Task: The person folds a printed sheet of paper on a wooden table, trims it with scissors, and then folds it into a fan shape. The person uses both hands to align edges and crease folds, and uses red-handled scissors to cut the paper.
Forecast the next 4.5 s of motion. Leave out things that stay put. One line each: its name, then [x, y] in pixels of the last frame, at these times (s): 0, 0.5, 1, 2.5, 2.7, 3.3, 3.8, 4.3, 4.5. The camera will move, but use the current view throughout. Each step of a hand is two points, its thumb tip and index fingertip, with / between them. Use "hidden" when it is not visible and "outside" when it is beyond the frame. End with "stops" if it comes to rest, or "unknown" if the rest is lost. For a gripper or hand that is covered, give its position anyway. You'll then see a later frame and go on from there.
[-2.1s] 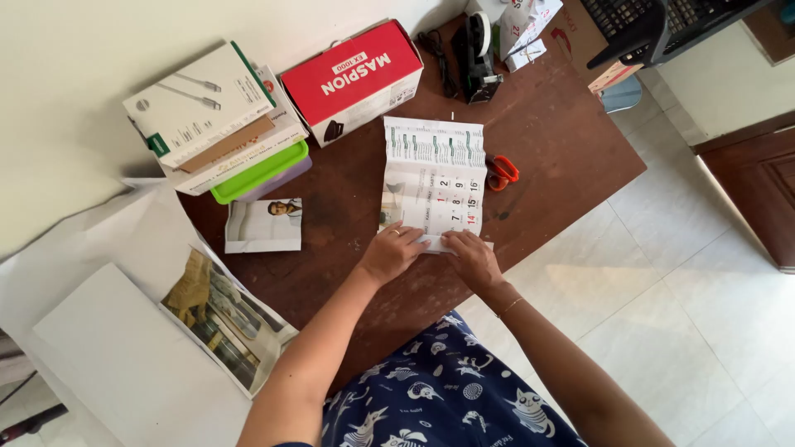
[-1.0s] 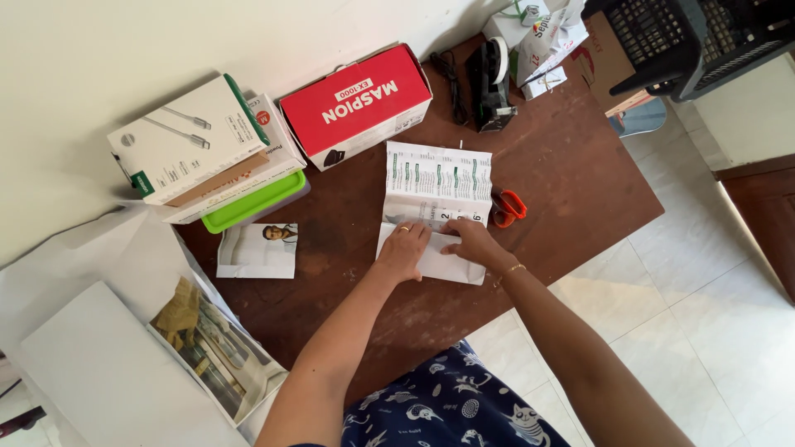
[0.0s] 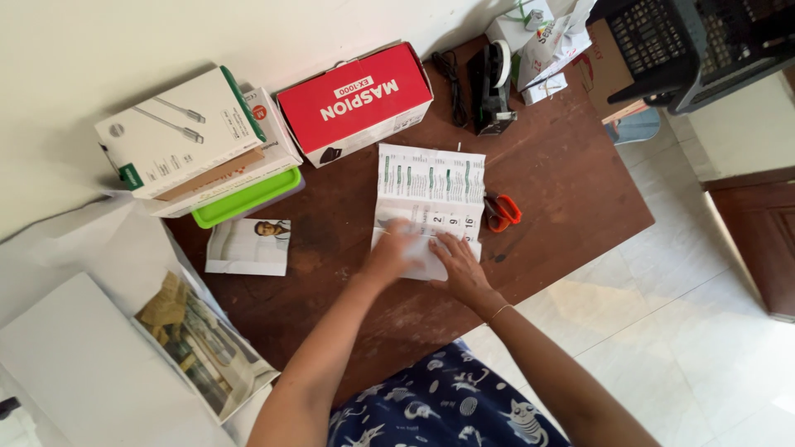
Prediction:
printed calendar paper sheet: [429, 212] [424, 220] [431, 232] [437, 271] [441, 262] [433, 252] [419, 225] stops
left hand: [425, 265]/[422, 233] [397, 220]/[394, 213] [400, 226]/[402, 217] [419, 244]/[417, 242] [417, 241]/[425, 240] [390, 261]/[409, 244] [402, 256]/[396, 240] stops
right hand: [433, 284]/[431, 245] [432, 287]/[429, 247] [436, 285]/[435, 249] [451, 288]/[446, 271] [451, 285]/[446, 265] [439, 287]/[438, 247] [442, 288]/[433, 251] stops

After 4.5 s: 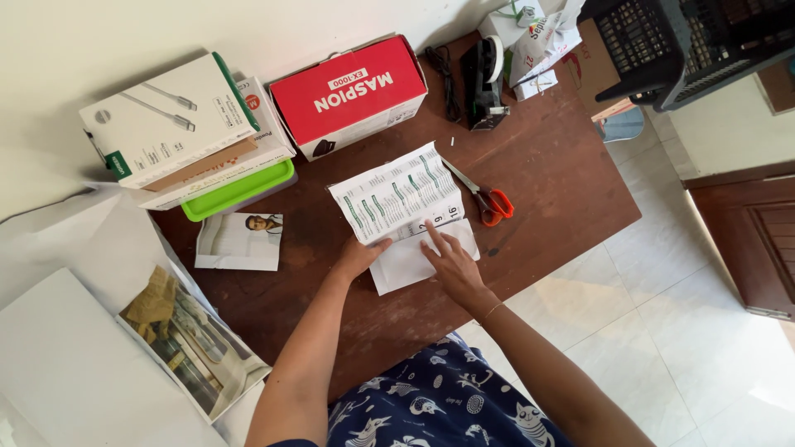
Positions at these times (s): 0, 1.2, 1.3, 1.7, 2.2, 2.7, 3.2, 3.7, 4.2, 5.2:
printed calendar paper sheet: [406, 219] [403, 216] [401, 217] [402, 219] [404, 219] [405, 224] [408, 185] [433, 157] [434, 160] [437, 166]
left hand: [388, 242]/[383, 227] [420, 279]/[411, 240] [425, 284]/[410, 236] [415, 282]/[409, 233] [418, 282]/[411, 235] [404, 289]/[394, 248] [412, 238]/[417, 200] [433, 201]/[440, 162] [438, 211]/[439, 169] [445, 213]/[447, 201]
right hand: [436, 280]/[421, 245] [429, 282]/[419, 246] [430, 281]/[418, 244] [431, 282]/[420, 232] [435, 282]/[421, 231] [435, 284]/[440, 227] [437, 234]/[443, 190] [506, 114]/[511, 108] [504, 112]/[503, 115] [469, 178]/[461, 159]

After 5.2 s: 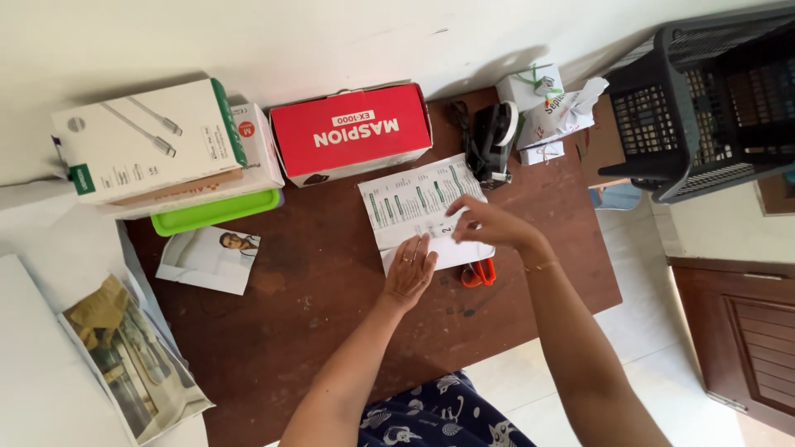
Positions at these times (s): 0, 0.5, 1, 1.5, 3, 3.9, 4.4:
printed calendar paper sheet: [426, 215] [426, 215] [425, 214] [426, 217] [422, 235] [428, 215] [428, 217]
left hand: [427, 263]/[431, 253] [428, 264]/[432, 252] [429, 261]/[431, 252] [429, 263]/[431, 255] [391, 280]/[351, 242] [390, 263]/[341, 233] [364, 265]/[340, 238]
right hand: [456, 237]/[451, 215] [440, 239]/[431, 222] [436, 240]/[438, 219] [438, 243]/[461, 220] [459, 269]/[464, 247] [460, 282]/[481, 256] [496, 285]/[476, 253]

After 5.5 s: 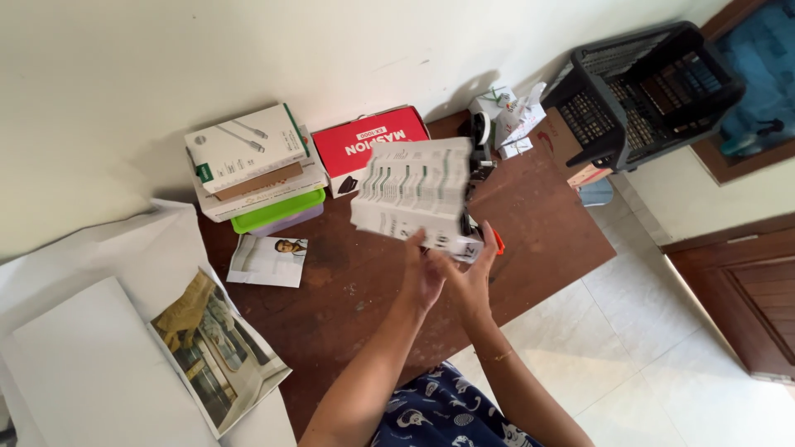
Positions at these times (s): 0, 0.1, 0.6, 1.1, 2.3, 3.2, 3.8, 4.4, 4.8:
printed calendar paper sheet: [416, 199] [415, 196] [459, 183] [465, 171] [438, 170] [455, 89] [501, 74] [520, 96] [508, 101]
red-handled scissors: [493, 240] [493, 240] hidden hidden [460, 244] [503, 247] [525, 252] [535, 275] [546, 270]
left hand: [418, 229]/[446, 229] [409, 232]/[434, 226] [463, 225]/[440, 211] [467, 216]/[459, 211] [451, 193]/[410, 194] [447, 143]/[417, 131] [498, 153]/[437, 105] [494, 157]/[457, 122] [485, 135]/[474, 142]
right hand: [439, 251]/[485, 224] [434, 256]/[478, 220] [484, 235]/[481, 230] [490, 236]/[487, 223] [457, 263]/[470, 243] [470, 274]/[496, 245] [488, 274]/[519, 246] [525, 307]/[501, 277] [524, 293]/[515, 273]

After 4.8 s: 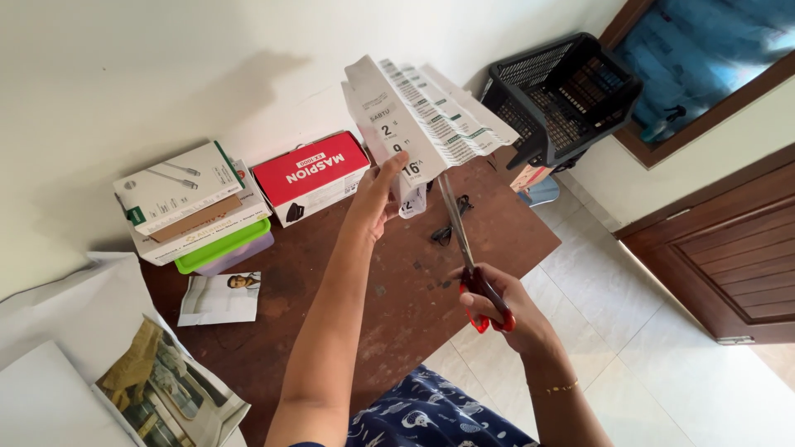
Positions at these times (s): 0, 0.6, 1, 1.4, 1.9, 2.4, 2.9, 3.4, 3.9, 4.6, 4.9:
printed calendar paper sheet: [419, 128] [414, 123] [427, 121] [435, 128] [436, 137] [434, 140] [422, 128] [420, 136] [469, 201] [434, 218] [370, 198]
red-handled scissors: [470, 267] [471, 269] [468, 267] [472, 270] [475, 274] [475, 278] [476, 278] [481, 281] [493, 262] [492, 216] [482, 225]
left hand: [401, 159]/[401, 169] [419, 166]/[377, 155] [429, 175]/[376, 152] [436, 181]/[387, 158] [439, 187]/[387, 163] [436, 191]/[391, 169] [412, 168]/[420, 179] [413, 172]/[418, 176] [440, 206]/[378, 181] [412, 226]/[415, 206] [389, 217]/[406, 211]
right hand: [460, 295]/[454, 280] [455, 301]/[457, 277] [454, 296]/[455, 279] [457, 298]/[458, 285] [458, 302]/[464, 291] [458, 306]/[464, 294] [462, 313]/[464, 295] [467, 319]/[465, 290] [480, 259]/[481, 238] [459, 234]/[468, 220] [462, 250]/[459, 228]

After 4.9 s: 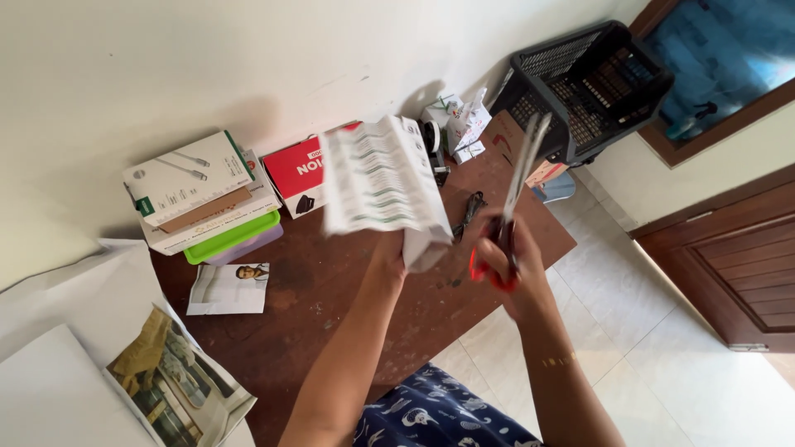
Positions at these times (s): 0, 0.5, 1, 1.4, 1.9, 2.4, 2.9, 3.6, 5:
printed calendar paper sheet: [388, 184] [384, 144] [388, 137] [385, 132] [379, 127] [373, 126] [378, 135] [373, 221] [377, 280]
red-handled scissors: [507, 220] [470, 288] [473, 291] [475, 295] [473, 298] [471, 304] [477, 303] [434, 263] [431, 266]
left hand: [407, 205]/[424, 199] [403, 155]/[427, 147] [390, 147]/[412, 138] [387, 147]/[407, 136] [385, 148]/[402, 136] [385, 148]/[399, 135] [381, 149]/[391, 134] [374, 259]/[354, 266] [374, 285]/[373, 276]
right hand: [484, 245]/[482, 221] [495, 343]/[448, 308] [488, 336]/[450, 309] [478, 338]/[451, 313] [471, 338]/[452, 316] [472, 347]/[450, 324] [475, 349]/[459, 316] [436, 281]/[447, 260] [389, 290]/[386, 278]

